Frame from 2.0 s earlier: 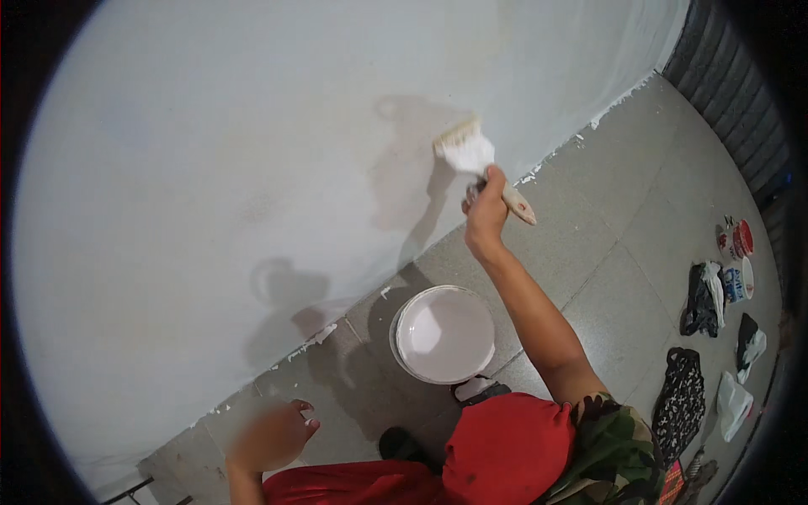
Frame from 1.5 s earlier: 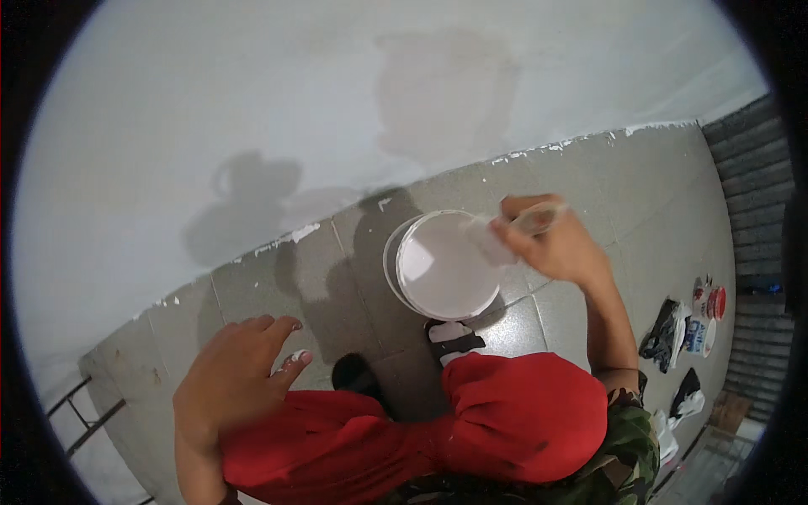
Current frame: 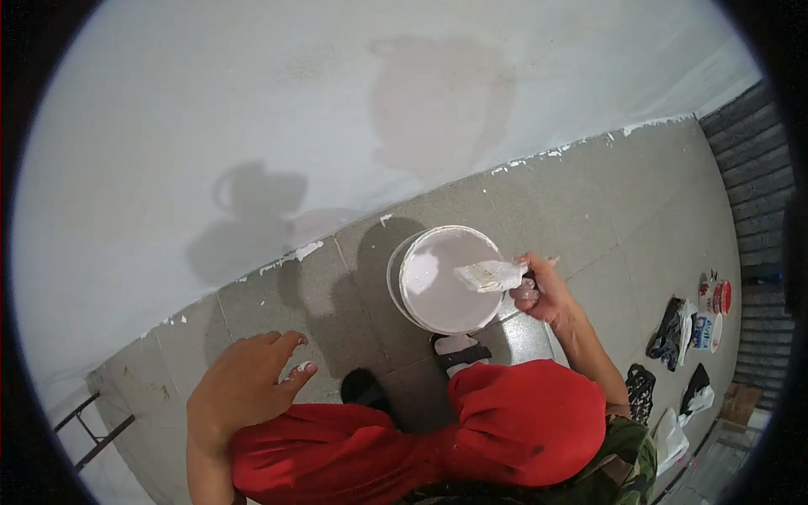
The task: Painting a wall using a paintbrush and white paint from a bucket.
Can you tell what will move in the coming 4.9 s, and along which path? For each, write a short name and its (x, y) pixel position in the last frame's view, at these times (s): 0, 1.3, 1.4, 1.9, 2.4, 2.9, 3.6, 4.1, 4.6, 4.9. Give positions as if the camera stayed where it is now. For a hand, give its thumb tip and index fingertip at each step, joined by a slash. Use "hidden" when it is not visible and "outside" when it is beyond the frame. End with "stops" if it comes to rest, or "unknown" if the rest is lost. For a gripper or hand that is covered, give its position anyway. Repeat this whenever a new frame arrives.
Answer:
wide paintbrush with wooden handle: (499, 275) (538, 130) (556, 100) (612, 19) (658, 1) (590, 115) outside hidden (620, 73) outside
left hand: (309, 366)/(297, 343) (321, 370)/(307, 343) (352, 389)/(337, 353) (368, 366)/(356, 329) (380, 366)/(372, 327) (387, 370)/(376, 331) (383, 353)/(374, 314) (387, 358)/(378, 323) (379, 369)/(373, 330) (387, 358)/(381, 321)
right hand: (518, 255)/(526, 271) (558, 131)/(548, 139) (576, 103)/(563, 109) (642, 41)/(628, 46) (677, 12)/(671, 24) (610, 109)/(601, 120) (688, 1)/(675, 5) unknown

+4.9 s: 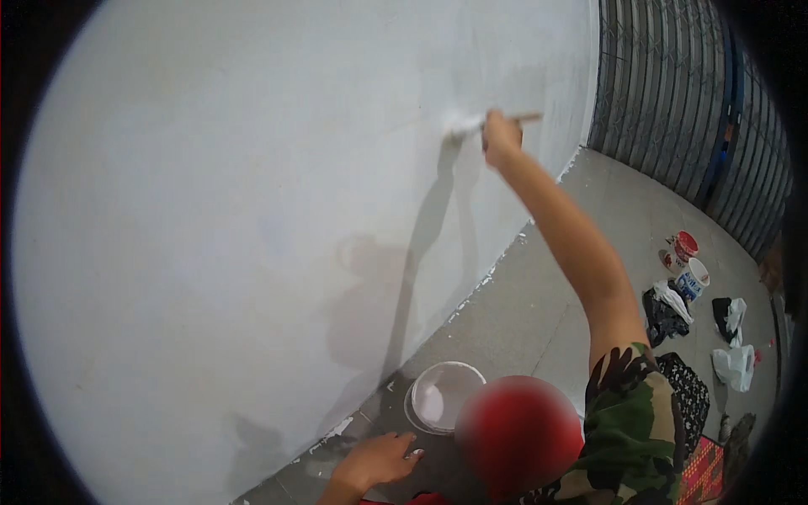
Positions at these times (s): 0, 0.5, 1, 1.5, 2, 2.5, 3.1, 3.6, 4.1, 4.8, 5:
wide paintbrush with wooden handle: (477, 124) (478, 182) (475, 247) (445, 241) (437, 167) (438, 120) (453, 252) (429, 199) (430, 208) (438, 252) (445, 206)
left hand: (421, 451)/(409, 436) (423, 451)/(411, 438) (421, 453)/(407, 437) (421, 452)/(409, 436) (407, 468)/(397, 451) (415, 473)/(403, 455) (417, 472)/(407, 453) (411, 474)/(402, 455) (410, 477)/(401, 459) (421, 470)/(409, 452) (419, 464)/(408, 447)
right hand: (489, 114)/(493, 124) (492, 172)/(489, 185) (486, 236)/(483, 246) (459, 227)/(456, 238) (456, 163)/(449, 170) (458, 112)/(458, 122) (466, 228)/(464, 239) (448, 194)/(443, 206) (446, 206)/(441, 219) (449, 245)/(445, 255) (462, 212)/(457, 224)

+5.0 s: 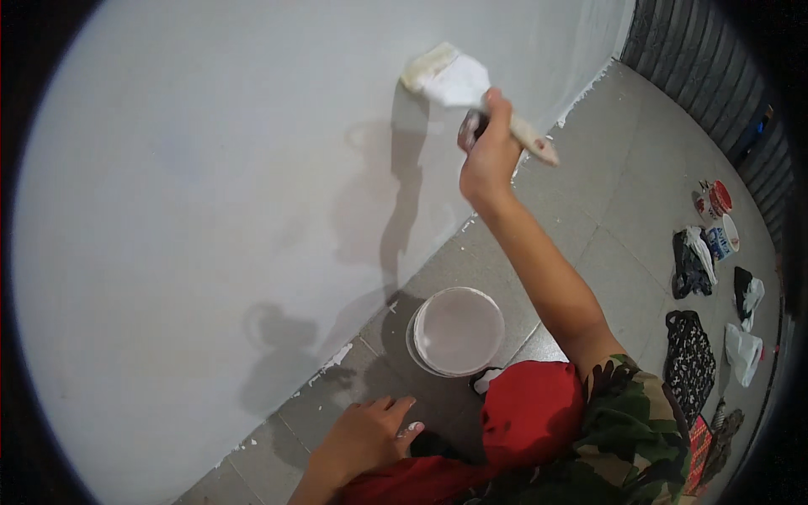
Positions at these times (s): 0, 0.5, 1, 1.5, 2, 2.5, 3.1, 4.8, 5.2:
wide paintbrush with wooden handle: (465, 87) (479, 198) (490, 175) (453, 328) (447, 339) (453, 332) (450, 328) (502, 290) (507, 262)
right hand: (489, 97)/(482, 113) (492, 186)/(491, 194) (509, 152)/(504, 166) (453, 332)/(463, 324) (451, 343)/(455, 336) (448, 341)/(447, 333) (449, 336)/(453, 323) (515, 293)/(520, 306) (519, 261)/(507, 265)

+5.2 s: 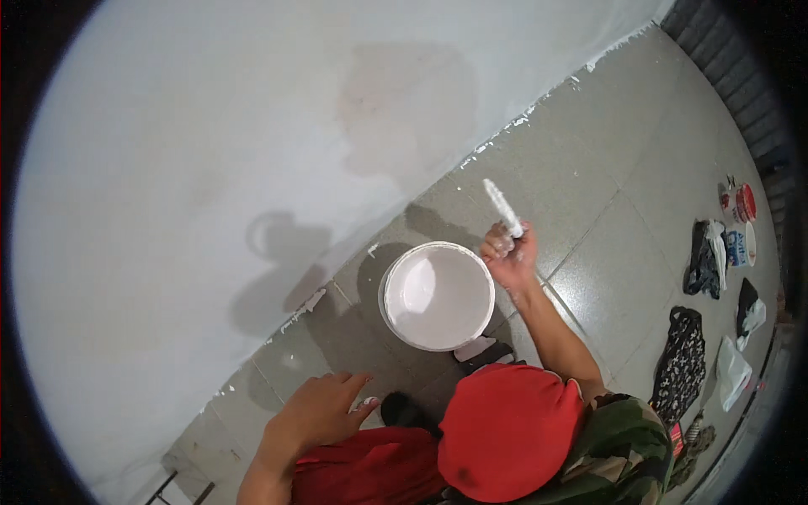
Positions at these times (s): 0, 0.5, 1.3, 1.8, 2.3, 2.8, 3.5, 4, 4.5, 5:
wide paintbrush with wooden handle: (508, 215) (457, 206) (469, 193) (452, 178) (456, 181) (472, 180) (460, 193) (462, 194) (457, 203) (437, 180)
left hand: (373, 400)/(366, 376) (263, 412)/(260, 401) (241, 420)/(248, 420) (239, 422)/(247, 423) (238, 424)/(246, 423) (238, 425)/(246, 425) stops
right hand: (522, 215)/(507, 219) (474, 210)/(468, 218) (481, 196)/(476, 206) (464, 184)/(458, 194) (467, 184)/(463, 194) (479, 181)/(476, 190) (469, 193)/(464, 202) (472, 196)/(469, 206) (470, 205)/(465, 216) (450, 185)/(443, 195)

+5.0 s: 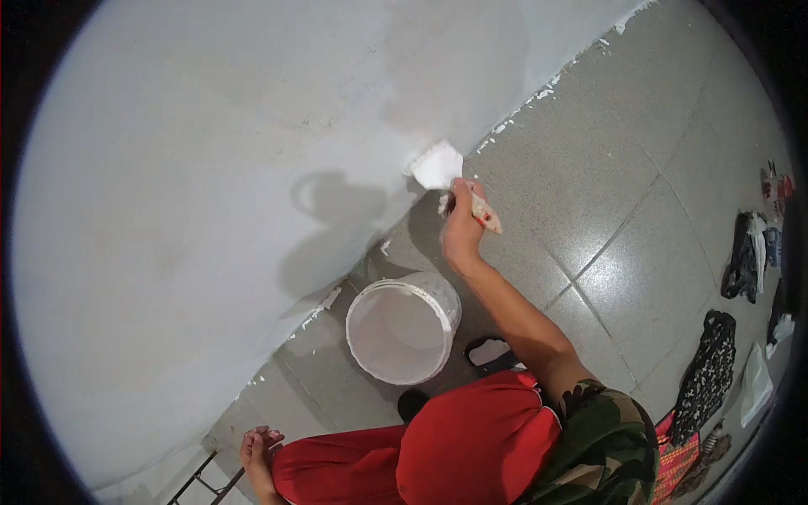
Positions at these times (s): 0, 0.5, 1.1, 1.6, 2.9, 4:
wide paintbrush with wooden handle: (446, 173) (449, 194) (379, 124) (415, 155) (406, 125) (502, 170)
left hand: (255, 430)/(265, 428) (256, 431)/(264, 428) (258, 434)/(267, 430) (346, 442)/(336, 416) (373, 462)/(371, 429) (384, 443)/(378, 414)
right hand: (461, 178)/(454, 189) (460, 196)/(456, 206) (419, 145)/(413, 157) (436, 149)/(435, 163) (434, 120)/(430, 137) (527, 161)/(522, 175)

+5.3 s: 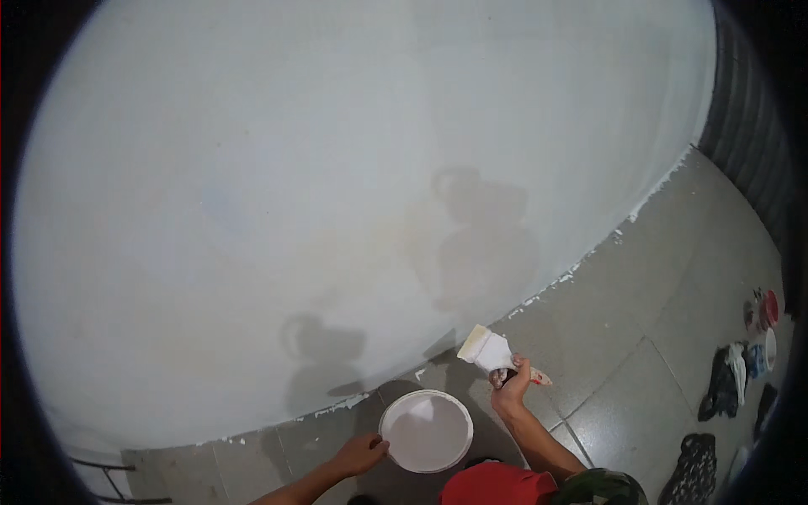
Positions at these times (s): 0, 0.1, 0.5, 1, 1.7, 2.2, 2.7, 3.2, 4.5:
wide paintbrush with wooden handle: (495, 355) (500, 356) (500, 361) (413, 417) (397, 440) (395, 443) (394, 445) (393, 443) (399, 434)
left hand: (385, 441)/(380, 445) (389, 438)/(385, 443) (394, 430)/(387, 438) (382, 440)/(375, 442) (369, 446)/(362, 448) (367, 446)/(370, 453) stops
right hand: (519, 352)/(512, 358) (523, 354)/(516, 361) (531, 355)/(522, 364) (403, 415)/(426, 419) (398, 448)/(410, 441) (396, 453)/(407, 445) (395, 454)/(404, 447) (393, 451)/(405, 444) (400, 441)/(409, 435)

